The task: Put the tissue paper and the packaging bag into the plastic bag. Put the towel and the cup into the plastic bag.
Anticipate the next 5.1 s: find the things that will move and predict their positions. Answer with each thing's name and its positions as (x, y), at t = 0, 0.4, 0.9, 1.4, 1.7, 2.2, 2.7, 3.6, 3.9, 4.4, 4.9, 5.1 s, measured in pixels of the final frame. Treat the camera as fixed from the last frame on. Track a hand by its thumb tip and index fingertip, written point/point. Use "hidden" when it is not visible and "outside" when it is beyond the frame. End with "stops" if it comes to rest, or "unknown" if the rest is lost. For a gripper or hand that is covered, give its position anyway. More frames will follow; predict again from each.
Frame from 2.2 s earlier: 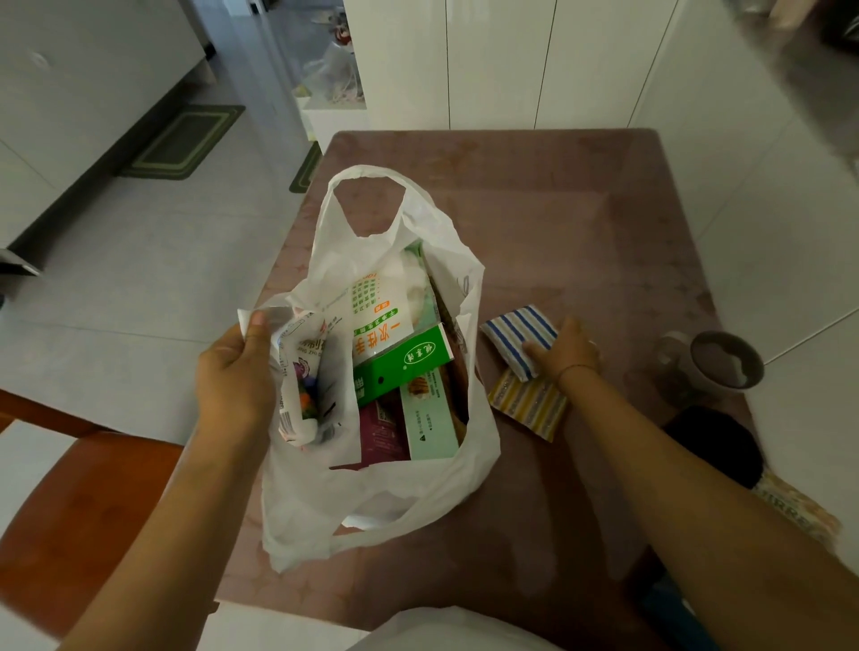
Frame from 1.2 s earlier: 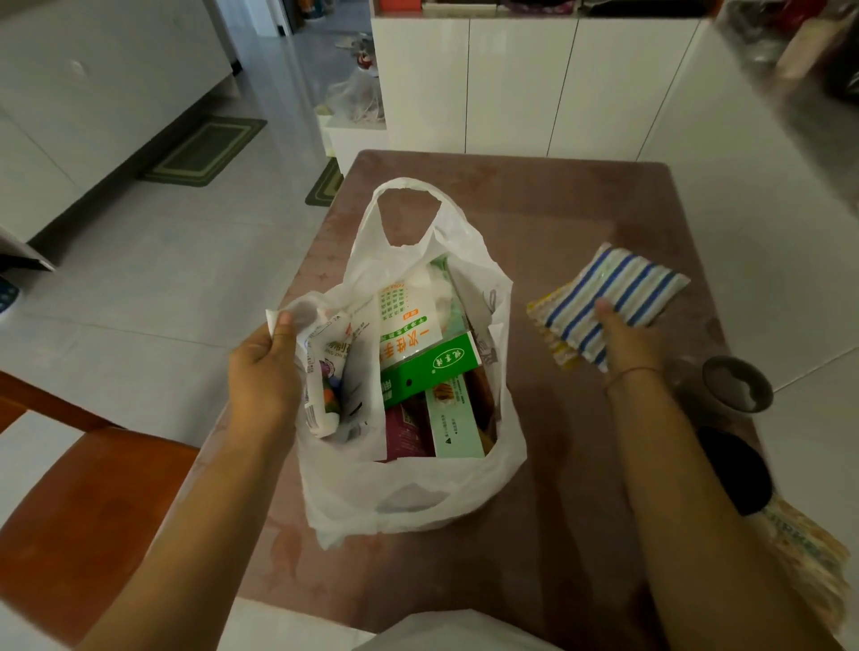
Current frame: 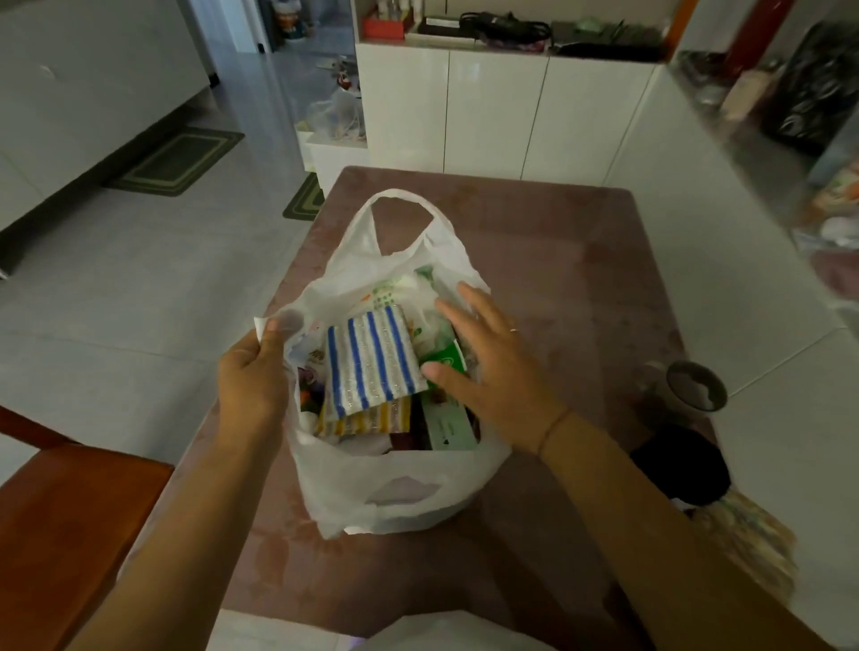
white Dove plastic bag: (396, 389) (394, 391) (396, 391) (398, 387) (398, 395) (401, 394) (397, 384) (452, 385) (449, 384) (429, 371) (436, 385) (433, 381)
black roll with white label: (682, 467) (682, 467) (668, 459) (612, 377) (413, 269) (395, 325) (500, 310) stops
left hand: (293, 315)/(309, 323) (297, 319)/(320, 334) (305, 320)/(325, 332) (297, 316)/(322, 331) (290, 315)/(311, 319) (287, 312)/(310, 312) (271, 317)/(300, 329) (404, 250)/(398, 261) (373, 313)/(327, 320) (266, 153)/(291, 179) (299, 217)/(321, 228) (304, 205)/(302, 214)
right hand: (424, 360)/(438, 292) (582, 413)/(636, 370) (622, 463)/(695, 435) (582, 382)/(677, 331) (396, 306)/(439, 240) (397, 369)/(413, 331) (399, 219)/(426, 197) (595, 214)/(586, 208) (598, 216)/(586, 198) (592, 167)/(606, 91) (586, 285)/(575, 230) (558, 292)/(561, 232)

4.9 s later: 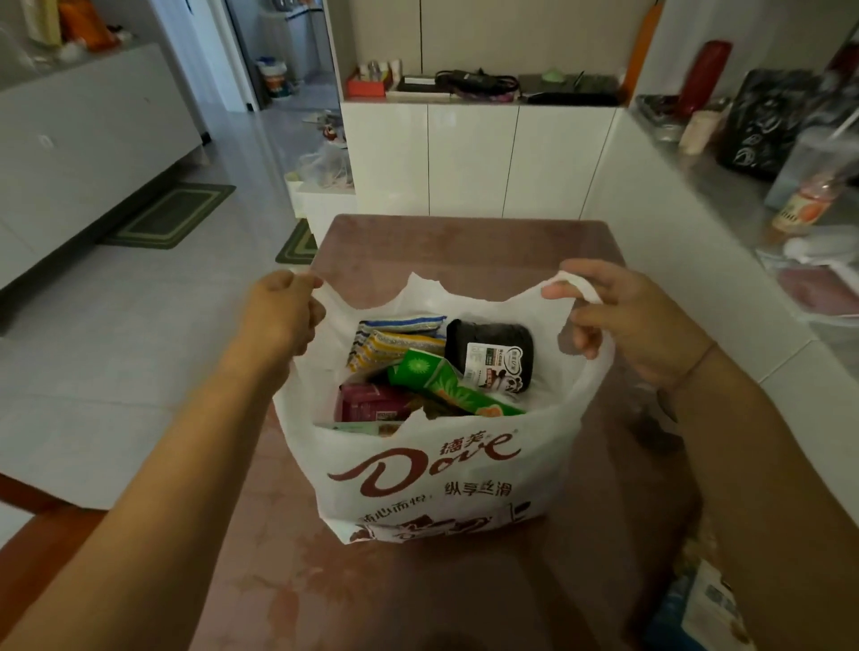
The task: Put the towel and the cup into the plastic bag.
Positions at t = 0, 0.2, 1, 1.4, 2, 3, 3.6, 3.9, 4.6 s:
white Dove plastic bag: (440, 423) (436, 419) (440, 417) (440, 417) (440, 417) (440, 417) (433, 433) (425, 440) (424, 447)
Three Squirrels hazelnut package: (702, 597) (702, 597) (702, 597) (702, 597) (736, 603) (428, 226) (419, 314) (417, 354) (392, 400)
left hand: (306, 275)/(325, 283) (310, 264)/(307, 271) (479, 307)/(462, 279) (663, 502)/(650, 470) (721, 602)/(709, 588) (326, 287)/(277, 235) (287, 283)/(318, 304) (285, 287)/(296, 269) (316, 303)/(315, 286)
right hand: (571, 320)/(556, 272) (546, 328)/(544, 273) (634, 299)/(655, 278) (717, 482)/(764, 470) (734, 588)/(740, 588) (432, 245)/(443, 217) (440, 328)/(440, 322) (437, 343)/(442, 345) (390, 440)/(382, 380)

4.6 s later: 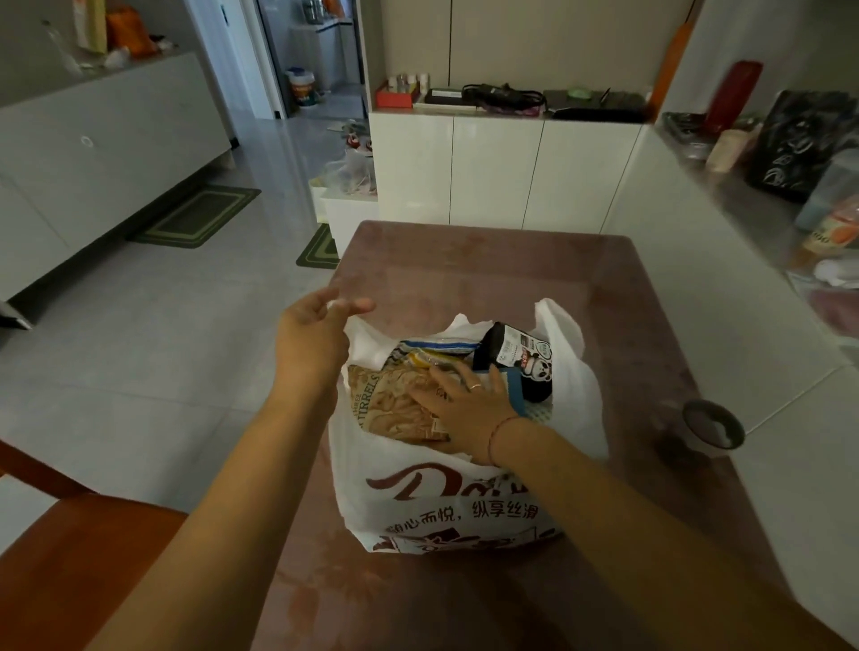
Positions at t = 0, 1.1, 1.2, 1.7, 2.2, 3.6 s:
white Dove plastic bag: (456, 450) (489, 435) (489, 435) (489, 435) (465, 443) (475, 419)
Three Squirrels hazelnut package: (423, 403) (493, 379) stops
translucent cup with handle: (703, 432) (690, 424) (690, 423) (628, 279) (409, 370) (397, 375)
left hand: (357, 305)/(357, 288) (536, 349)/(522, 328) (528, 348)/(513, 326) (429, 310)/(407, 286) (344, 320)/(353, 344) (362, 251)/(389, 269)
right hand: (417, 442)/(410, 383) (660, 426)/(725, 404) (664, 425)/(725, 406) (603, 286)/(672, 237) (399, 392)/(417, 336) (583, 249)/(575, 263)

